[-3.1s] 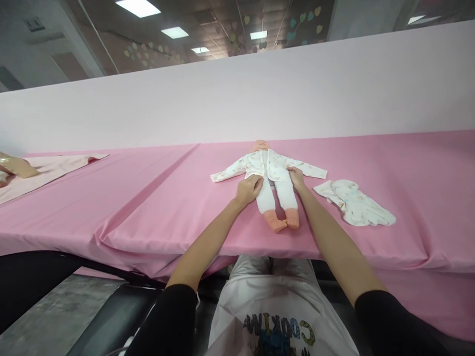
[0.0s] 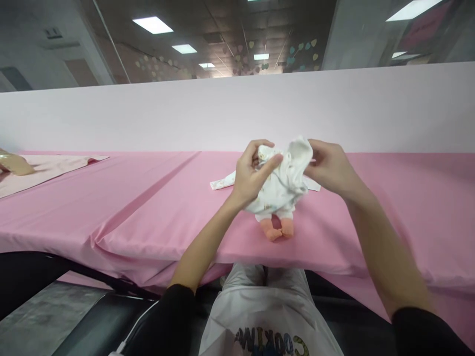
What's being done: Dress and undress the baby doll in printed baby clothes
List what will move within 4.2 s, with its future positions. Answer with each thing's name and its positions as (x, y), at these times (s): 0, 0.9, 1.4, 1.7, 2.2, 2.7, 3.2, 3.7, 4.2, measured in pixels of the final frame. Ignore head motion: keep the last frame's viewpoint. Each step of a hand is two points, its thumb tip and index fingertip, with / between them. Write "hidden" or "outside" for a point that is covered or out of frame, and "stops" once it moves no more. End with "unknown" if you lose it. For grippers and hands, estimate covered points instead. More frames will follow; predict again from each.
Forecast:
white printed baby pants: (282, 182) (291, 189) (278, 163) (302, 108) (283, 174) (271, 181) (269, 196) (265, 189) (264, 195)
left hand: (280, 155)/(272, 148) (283, 135)/(268, 144) (261, 113)/(254, 108) (251, 56)/(263, 54) (260, 149)/(258, 147) (278, 143)/(271, 149) (261, 171)/(261, 172) unknown
right hand: (289, 164)/(284, 154) (301, 120)/(295, 123) (311, 121)/(307, 118) (364, 106)/(360, 98) (312, 139)/(302, 132) (272, 151)/(274, 148) (263, 177)/(275, 174) (253, 160)/(260, 161) (254, 184)/(261, 177)

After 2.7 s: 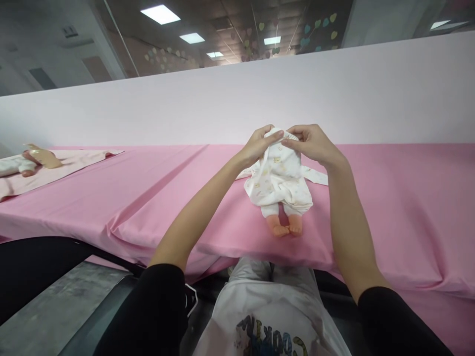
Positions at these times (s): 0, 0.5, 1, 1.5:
white printed baby pants: (279, 176) (277, 191) (273, 184) (271, 191)
left hand: (288, 133)/(280, 140) (268, 165)/(269, 166) unknown
right hand: (281, 143)/(283, 140) (271, 172)/(284, 168) (260, 153)/(267, 154) (261, 178)/(268, 171)

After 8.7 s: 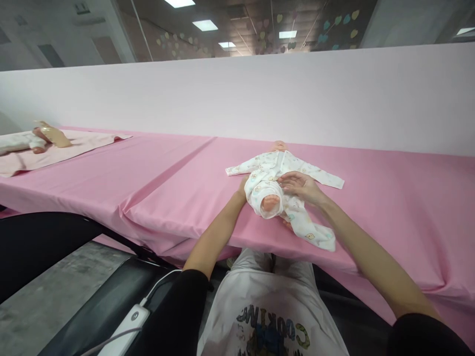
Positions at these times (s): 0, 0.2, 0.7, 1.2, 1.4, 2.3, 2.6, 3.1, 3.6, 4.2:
white printed baby pants: (281, 200) (283, 199) (285, 207) (289, 206) (285, 206) (283, 207) (284, 208) (284, 210) (282, 208) (280, 208)
right hand: (285, 188)/(284, 177) (286, 183)/(289, 174) (282, 191)/(284, 190) (289, 185)/(291, 180) (291, 186)/(289, 179) (280, 181)/(278, 180) stops

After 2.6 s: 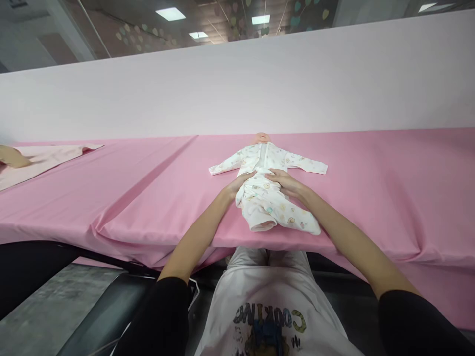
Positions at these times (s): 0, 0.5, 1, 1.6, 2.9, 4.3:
left hand: (260, 173)/(267, 175) (263, 178)/(266, 176) (266, 187)/(269, 177) (265, 186)/(269, 176) (261, 183)/(266, 180) (263, 187)/(268, 178)

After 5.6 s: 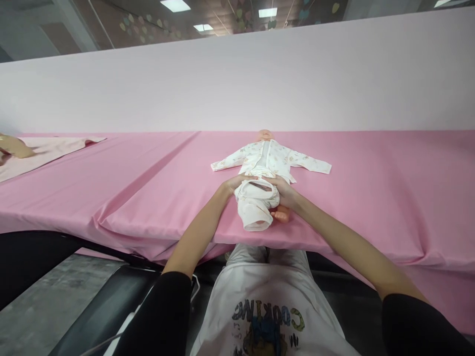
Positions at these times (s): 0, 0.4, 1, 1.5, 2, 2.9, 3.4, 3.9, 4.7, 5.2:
white printed baby pants: (256, 202) (259, 202) (259, 202) (254, 199) (257, 210) (260, 198) (263, 197) (265, 195) (263, 197) (261, 196)
baby doll in printed shirt: (266, 165) (266, 165) (266, 165) (266, 165) (272, 164) (263, 158) (260, 157) stops
right hand: (260, 178)/(256, 179) (260, 182)/(259, 179) (260, 180)/(263, 184) (251, 204)/(250, 183) (252, 218)/(251, 205) (261, 193)/(261, 180) (269, 177)/(272, 179) (289, 180)/(283, 186) (275, 186)/(272, 191) (276, 186)/(270, 185)

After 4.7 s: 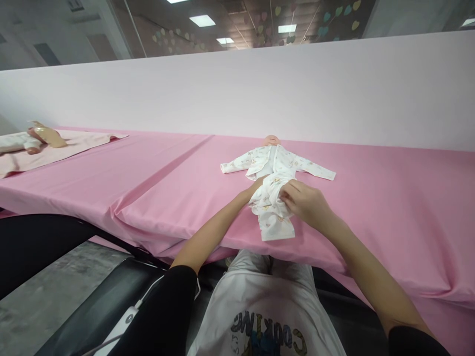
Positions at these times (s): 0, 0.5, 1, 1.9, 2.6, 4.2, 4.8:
right hand: (287, 194)/(284, 200) (288, 195)/(281, 193) (285, 189)/(281, 187) (283, 187)/(282, 178) (282, 188)/(297, 166) (294, 196)/(289, 175) (294, 180)/(294, 180)

